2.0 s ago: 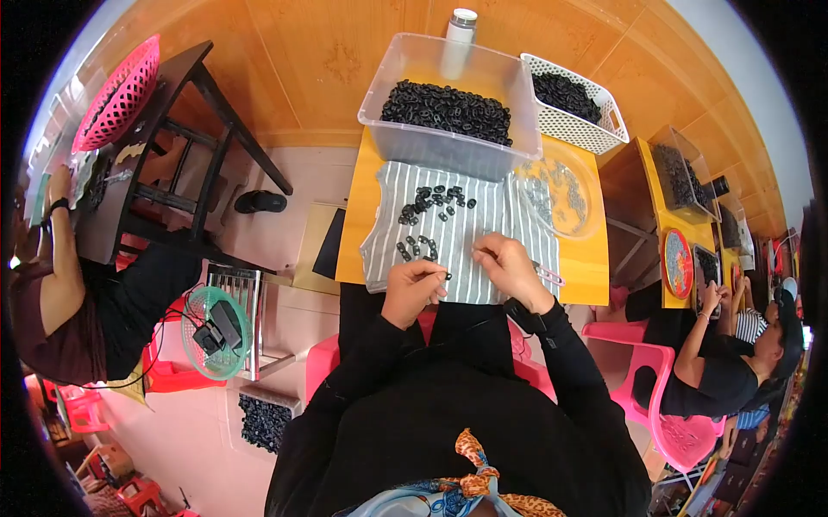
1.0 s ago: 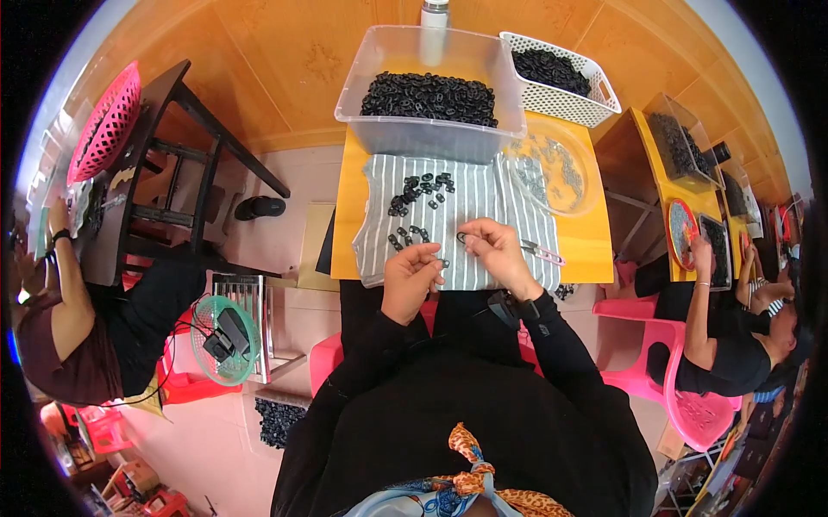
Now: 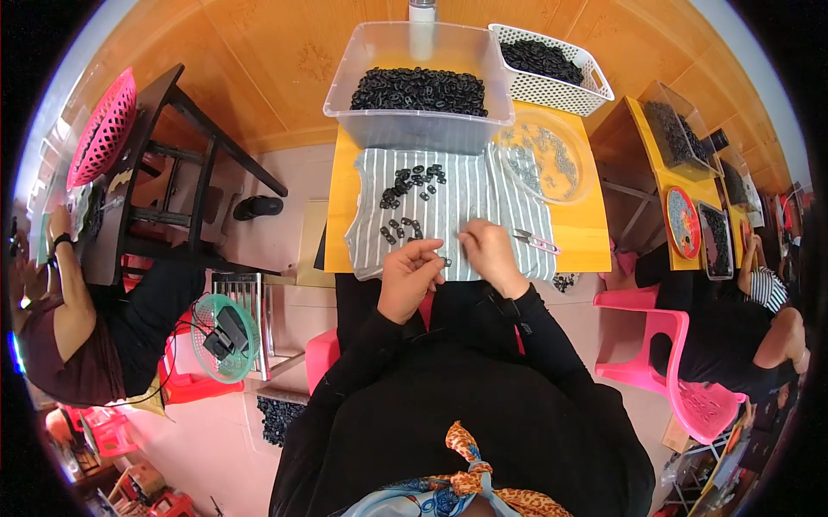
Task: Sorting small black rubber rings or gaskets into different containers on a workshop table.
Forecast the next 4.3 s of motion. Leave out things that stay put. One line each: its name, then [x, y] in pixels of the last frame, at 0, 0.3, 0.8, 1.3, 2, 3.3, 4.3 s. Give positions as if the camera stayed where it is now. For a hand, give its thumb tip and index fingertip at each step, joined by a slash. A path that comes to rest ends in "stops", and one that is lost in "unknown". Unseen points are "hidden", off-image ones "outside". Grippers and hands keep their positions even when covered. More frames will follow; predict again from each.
right hand: [467, 234]/[467, 232] [485, 234]/[485, 231] [473, 244]/[471, 240] [465, 247]/[460, 246] [463, 239]/[461, 238] [457, 255]/[453, 247] [464, 237]/[465, 235]

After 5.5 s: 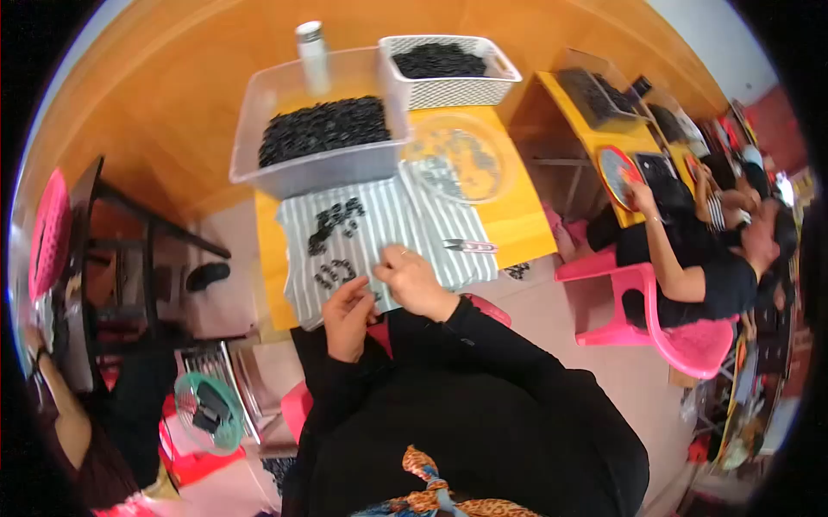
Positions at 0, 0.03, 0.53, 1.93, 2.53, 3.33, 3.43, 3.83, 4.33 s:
small black oval ring: [376, 296] [376, 296] [380, 295] [392, 288] [390, 289] hidden hidden hidden hidden
small black oval ring: hidden hidden [390, 256] [388, 272] [386, 280] [371, 285] [373, 281] [371, 292] [384, 289]
left hand: [372, 296]/[368, 278] [370, 297]/[366, 279] [374, 297]/[371, 277] [386, 291]/[386, 271] [387, 290]/[385, 272] [367, 294]/[367, 277] [366, 292]/[366, 274] [362, 298]/[364, 286] [374, 297]/[375, 283]
right hand: [396, 275]/[386, 269] [394, 276]/[385, 270] [397, 260]/[389, 255] [398, 270]/[391, 266] [395, 277]/[388, 275] [381, 293]/[371, 279] [381, 292]/[371, 276] [383, 298]/[373, 286] [389, 295]/[381, 286]

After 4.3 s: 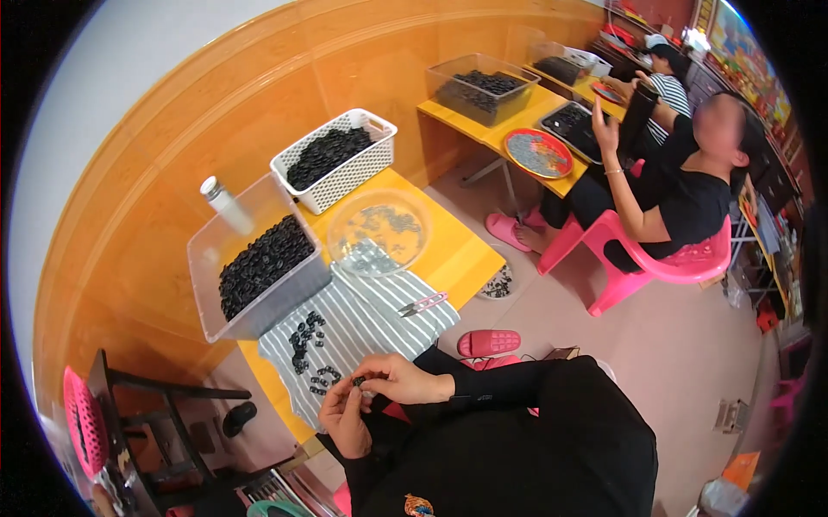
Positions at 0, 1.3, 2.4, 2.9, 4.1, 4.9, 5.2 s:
small black oval ring: [318, 343] [318, 343] [318, 343] [319, 346] [369, 384] [362, 384] [362, 385]
left hand: [355, 391]/[352, 379] [296, 390]/[345, 343] [351, 364]/[355, 363] [358, 386]/[363, 384] [372, 383]/[371, 374] stops

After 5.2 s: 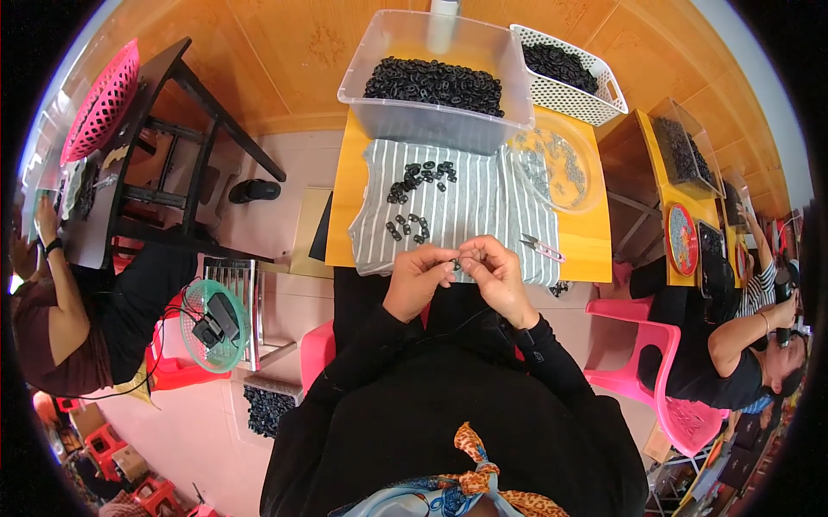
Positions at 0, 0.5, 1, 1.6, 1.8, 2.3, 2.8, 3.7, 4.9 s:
small black oval ring: [455, 265] [457, 268] [407, 253] [394, 256] [401, 257] [416, 257] [416, 260] [424, 266] [431, 265]
left hand: [450, 267]/[458, 256] [451, 269]/[459, 261] [399, 255]/[403, 245] [389, 260]/[392, 251] [390, 260]/[392, 250] [397, 259]/[400, 249] [396, 261]/[398, 251] [408, 265]/[410, 255] [413, 266]/[417, 258]
right hand: [465, 261]/[463, 251] [464, 262]/[458, 253] [477, 255]/[478, 245] [428, 236]/[424, 230] [433, 237]/[426, 234] [467, 230]/[468, 223] [528, 184]/[514, 163] [515, 188]/[511, 184] [503, 226]/[496, 221]

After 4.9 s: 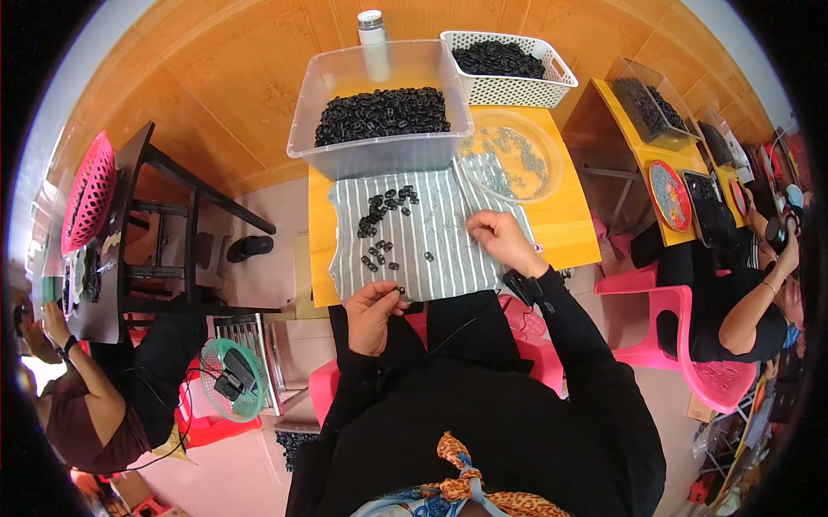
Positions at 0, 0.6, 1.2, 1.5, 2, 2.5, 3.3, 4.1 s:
small black oval ring: [401, 290] [405, 288] [420, 280] [429, 282] [417, 286] [403, 288] stops
left hand: [394, 293]/[396, 284] [398, 291]/[399, 283] [413, 284]/[415, 274] [424, 286]/[426, 275] [413, 288]/[413, 274] [399, 292]/[400, 281] stops
right hand: [475, 234]/[467, 231] [469, 249]/[469, 243] [465, 255]/[466, 252] [451, 268]/[442, 261] [458, 257]/[453, 251] [432, 258]/[431, 256] [394, 220]/[381, 210] [428, 224]/[421, 215]

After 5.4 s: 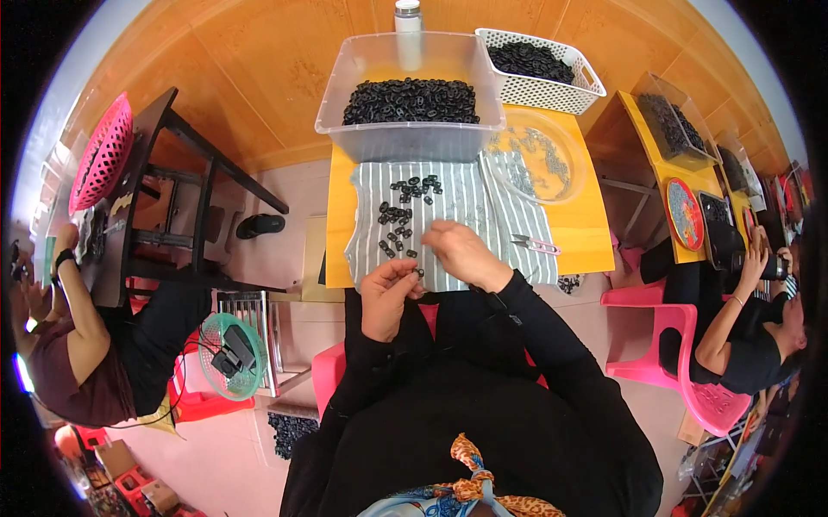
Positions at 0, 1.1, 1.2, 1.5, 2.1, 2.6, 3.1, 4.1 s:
small black oval ring: [419, 271] [450, 274] [451, 274] [436, 274] [441, 279] [448, 280] stops
small black oval ring: hidden [458, 260] [458, 260] [458, 261] [457, 264] [451, 264] [444, 272] [446, 269]
left hand: [414, 274]/[416, 263] [446, 278]/[447, 260] [447, 278]/[448, 261] [433, 278]/[433, 261] [437, 282]/[439, 266] stops
right hand: [442, 246]/[433, 243] [467, 258]/[461, 256] [467, 258]/[462, 255] [466, 261]/[468, 259] [466, 266]/[465, 259] [460, 266]/[455, 260] [454, 272]/[450, 268] [454, 269]/[449, 268]

